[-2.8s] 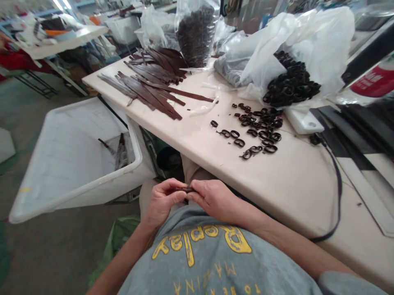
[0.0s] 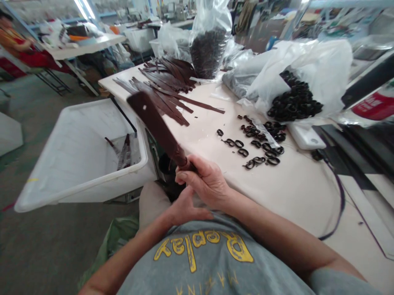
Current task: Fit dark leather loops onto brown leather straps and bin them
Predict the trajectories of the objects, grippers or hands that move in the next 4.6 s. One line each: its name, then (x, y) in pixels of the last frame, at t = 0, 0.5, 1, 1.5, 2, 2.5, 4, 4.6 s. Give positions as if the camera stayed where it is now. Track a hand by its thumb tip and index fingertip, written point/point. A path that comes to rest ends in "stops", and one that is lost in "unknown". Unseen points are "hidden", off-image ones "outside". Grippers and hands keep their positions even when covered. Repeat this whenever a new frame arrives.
brown leather strap with plastic-wrapped middle: (183, 164) (281, 170) (288, 211) (276, 209) (278, 213) (271, 229) (364, 205) (374, 206)
small dark leather loop: (183, 165) (369, 156) (376, 230) (374, 235) hidden hidden hidden hidden
left hand: (213, 212)/(208, 183) (183, 197)/(186, 196) (202, 200)/(208, 200) (204, 201)/(207, 198) (215, 212)/(224, 210) (228, 215)/(230, 220) (243, 181)/(235, 191) (267, 147)/(261, 154)
right hand: (175, 172)/(180, 176) (342, 150)/(331, 151) (358, 189)/(358, 168) (273, 213)/(273, 213) (284, 213)/(283, 219) (275, 231)/(280, 232) (246, 186)/(243, 182) (253, 180)/(247, 181)

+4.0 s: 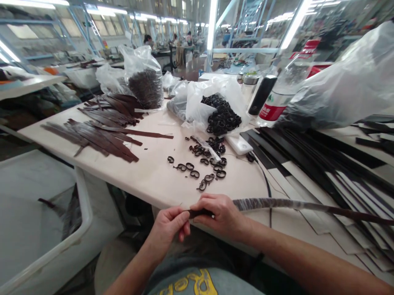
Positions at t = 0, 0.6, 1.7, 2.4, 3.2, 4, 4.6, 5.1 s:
brown leather strap with plastic-wrapped middle: (277, 203) (284, 199) (288, 198) (288, 193) (284, 199) (275, 203) (267, 211) (257, 213)
small dark leather loop: hidden hidden (198, 141) (187, 155) (191, 194) (189, 204) (181, 204) (178, 203)
left hand: (191, 213)/(188, 226) (205, 167)/(204, 174) (197, 144)/(194, 144) (187, 153)/(187, 150) (194, 196)/(190, 191) (192, 208)/(188, 201) (183, 209)/(180, 202) (179, 207)/(177, 199)
right hand: (193, 218)/(192, 213) (201, 206)/(197, 208) (199, 211)/(201, 212) (202, 196)/(203, 199) (201, 198)/(199, 201) (196, 206)/(198, 208) (196, 211)/(203, 212) (194, 212)/(201, 211)

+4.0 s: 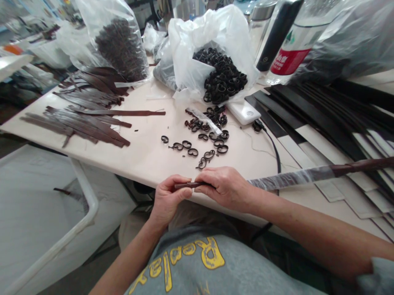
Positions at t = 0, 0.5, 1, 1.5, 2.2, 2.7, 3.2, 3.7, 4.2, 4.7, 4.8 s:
brown leather strap with plastic-wrapped middle: (289, 178) (277, 186) (265, 189) (238, 187) outside hidden hidden hidden hidden hidden hidden
brown leather strap: hidden hidden hidden hidden hidden hidden hidden (77, 125) (58, 115) (145, 168) (145, 162)
small dark leather loop: (188, 185) (180, 186) (177, 185) (178, 186) hidden hidden hidden hidden hidden hidden hidden
left hand: (191, 189)/(187, 182) (182, 191)/(179, 184) (178, 189)/(175, 181) (178, 189)/(173, 182) outside unknown
right hand: (195, 187)/(199, 188) (196, 191)/(205, 191) (194, 192)/(202, 190) (196, 199)/(200, 186) unknown

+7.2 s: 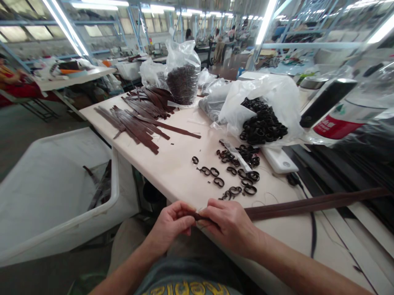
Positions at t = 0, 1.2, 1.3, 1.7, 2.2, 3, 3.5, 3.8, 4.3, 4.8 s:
brown leather strap: (289, 207) (305, 205) (303, 205) (302, 206) (304, 207) (317, 208) (314, 210) (311, 214) (306, 221) (305, 226)
small dark leather loop: hidden hidden hidden hidden (224, 154) (202, 190) (201, 192) (207, 199) (196, 199) (190, 194)
left hand: (195, 220)/(195, 216) (179, 169)/(179, 167) (182, 162)/(179, 165) (214, 157)/(217, 156) (222, 154)/(221, 154) (202, 184)/(200, 183) (200, 198)/(199, 185) (210, 207)/(207, 194) (197, 203)/(197, 194) (192, 196)/(190, 190)
right hand: (200, 220)/(203, 223) (204, 216)/(208, 216) (204, 216)/(208, 215) (203, 216)/(207, 215) (206, 209)/(209, 207) (216, 197)/(216, 197) (215, 198)/(217, 202) (210, 202)/(214, 206) (208, 205)/(214, 206) (206, 210)/(212, 204)

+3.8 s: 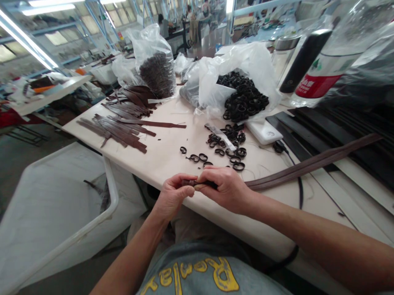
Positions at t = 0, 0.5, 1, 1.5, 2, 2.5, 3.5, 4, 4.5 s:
brown leather strap: (286, 175) (286, 183) (284, 187) (277, 200) (272, 200) (210, 177) (352, 173) (330, 166) (307, 170)
small dark leather loop: (192, 184) (184, 186) (176, 183) (185, 190) (189, 193) (161, 181) (295, 248) hidden hidden
clear plastic sleeve: (221, 137) (221, 137) (221, 137) (221, 137) (221, 137) (221, 137) (221, 137) (224, 137) (230, 132)
left hand: (196, 190)/(192, 179) (185, 189)/(184, 181) (178, 184)/(176, 179) (185, 192)/(184, 185) (193, 199)/(190, 191) (162, 185)/(162, 177) (190, 152)/(193, 152) (212, 135)/(214, 132) (223, 135)/(222, 136)
right hand: (196, 186)/(200, 189) (196, 189)/(204, 188) (195, 194)/(201, 187) (197, 200)/(205, 203) (191, 204)/(200, 201) (185, 224)/(180, 219) (326, 88)/(283, 91) (304, 92)/(280, 97) (262, 117)/(253, 119)

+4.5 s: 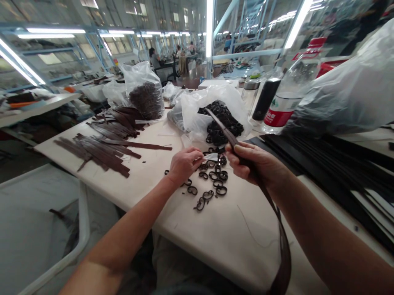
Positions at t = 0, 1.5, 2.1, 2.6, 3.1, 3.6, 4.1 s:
brown leather strap: (271, 201) (224, 234) (225, 237) (222, 240) (225, 248) (142, 268) outside
clear plastic sleeve: (211, 157) (191, 202) (182, 194) (148, 165) (162, 179) (40, 272) outside
left hand: (204, 160)/(204, 160) (204, 225)/(203, 219) (199, 226)/(200, 228) (149, 155)/(150, 161) (177, 185)/(179, 186) (107, 265)/(121, 249) outside
right hand: (231, 150)/(226, 150) (188, 195)/(191, 194) (191, 181)/(191, 179) (186, 204)/(194, 223) (185, 201)/(192, 218) (139, 269)/(152, 284) outside

